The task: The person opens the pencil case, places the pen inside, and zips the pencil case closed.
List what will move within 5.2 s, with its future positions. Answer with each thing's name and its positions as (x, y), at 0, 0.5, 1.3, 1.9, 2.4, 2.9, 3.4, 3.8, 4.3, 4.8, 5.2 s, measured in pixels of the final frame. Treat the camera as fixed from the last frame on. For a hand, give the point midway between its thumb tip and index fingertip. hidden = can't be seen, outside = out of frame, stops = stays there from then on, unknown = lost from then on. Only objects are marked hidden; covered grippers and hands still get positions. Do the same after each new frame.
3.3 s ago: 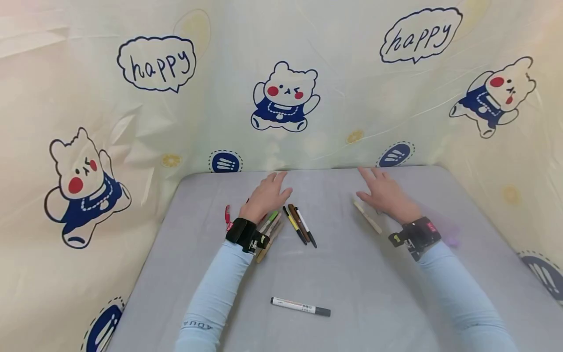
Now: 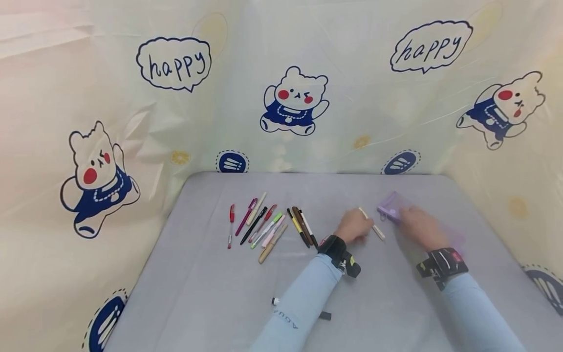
translucent purple pencil case: (415, 219) (410, 218) (400, 222) (399, 227) (400, 225) (397, 226) (397, 225) (392, 225) (386, 224) (385, 222) (381, 221)
cream pen: (372, 223) (371, 223) (370, 225) (372, 222) (380, 213) (383, 216) (385, 219) (385, 220) hidden hidden hidden
left hand: (362, 229) (364, 232) (365, 232) (366, 231) (374, 222) (377, 225) (379, 228) (378, 229) (371, 227) (356, 214) (348, 211)
right hand: (395, 221) (395, 221) (389, 215) (390, 212) (390, 209) (386, 209) (385, 206) (379, 207) stops

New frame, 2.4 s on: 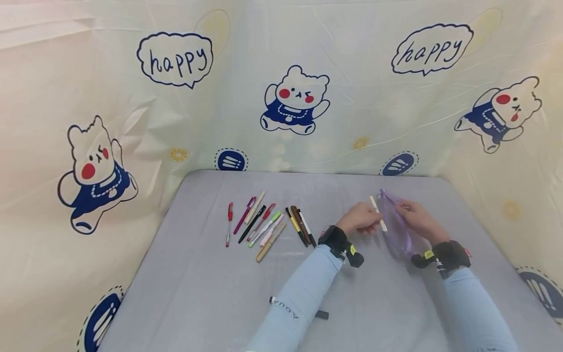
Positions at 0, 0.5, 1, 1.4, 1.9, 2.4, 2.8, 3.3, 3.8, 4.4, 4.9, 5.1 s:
translucent purple pencil case: (401, 226) (398, 227) (397, 226) (392, 226) (388, 225) stops
left hand: (372, 222) (375, 226) (377, 229) (376, 230) (369, 227) (354, 214) (347, 211) (345, 216) (336, 215) (327, 229) (321, 250) (314, 264)
right hand: (388, 210) (385, 210) (383, 207) (377, 208) stops

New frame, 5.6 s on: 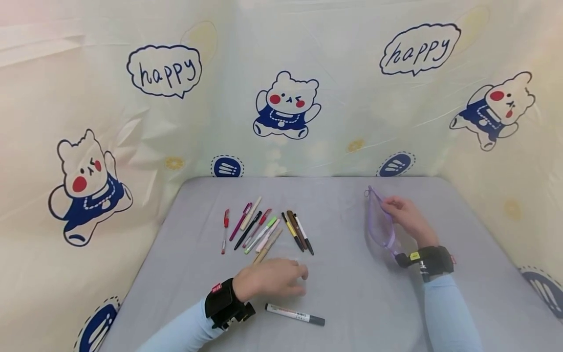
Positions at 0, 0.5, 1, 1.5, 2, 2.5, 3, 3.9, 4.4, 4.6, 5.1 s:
white marker with gray cap: (295, 314) (295, 314) (297, 317) (297, 316) (299, 288) (308, 255) (317, 235) (339, 218) (349, 217) (353, 218) (361, 216)
left hand: (298, 289) (294, 307) (285, 318) (283, 317) (289, 291) (301, 257) (309, 236) (333, 220) (343, 217) (348, 218) (355, 217)

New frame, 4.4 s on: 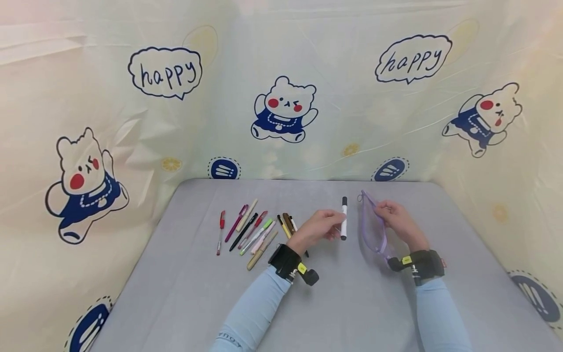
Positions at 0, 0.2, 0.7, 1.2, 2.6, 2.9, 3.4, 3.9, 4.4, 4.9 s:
white marker with gray cap: (344, 218) (349, 219) (356, 218) (365, 221) hidden hidden hidden hidden hidden hidden
left hand: (338, 220) (343, 220) (350, 220) (359, 224) (350, 222) (346, 222) (337, 221) (323, 222) (309, 221) (301, 226)

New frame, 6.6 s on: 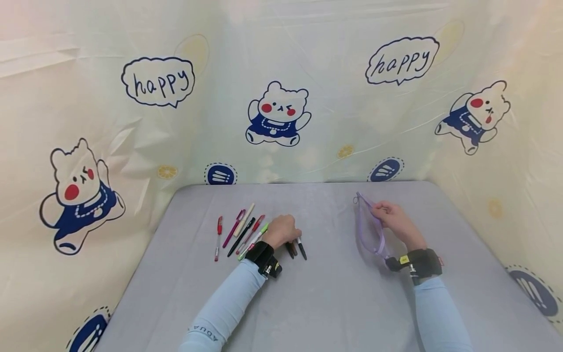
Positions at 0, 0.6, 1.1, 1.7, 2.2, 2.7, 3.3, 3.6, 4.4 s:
white pen with black grip: (298, 239) (298, 239) (300, 233) (311, 232) (327, 230) (336, 230) (347, 231) (352, 231) (360, 227)
left hand: (287, 237) (287, 237) (290, 232) (300, 230) (316, 229) (327, 228) (338, 229) (341, 228) (349, 226)

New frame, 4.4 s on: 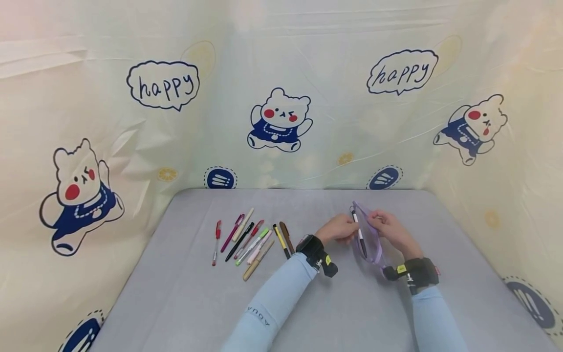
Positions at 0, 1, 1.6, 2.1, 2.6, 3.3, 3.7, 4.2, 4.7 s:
brown pen: (288, 240) (288, 240) (288, 240) (288, 240) (288, 240) (288, 240) (295, 247) (297, 243) (311, 236)
left hand: (349, 233) (349, 231) (341, 223) (312, 212) (293, 217) (277, 234) (278, 236) (282, 232) (299, 227)

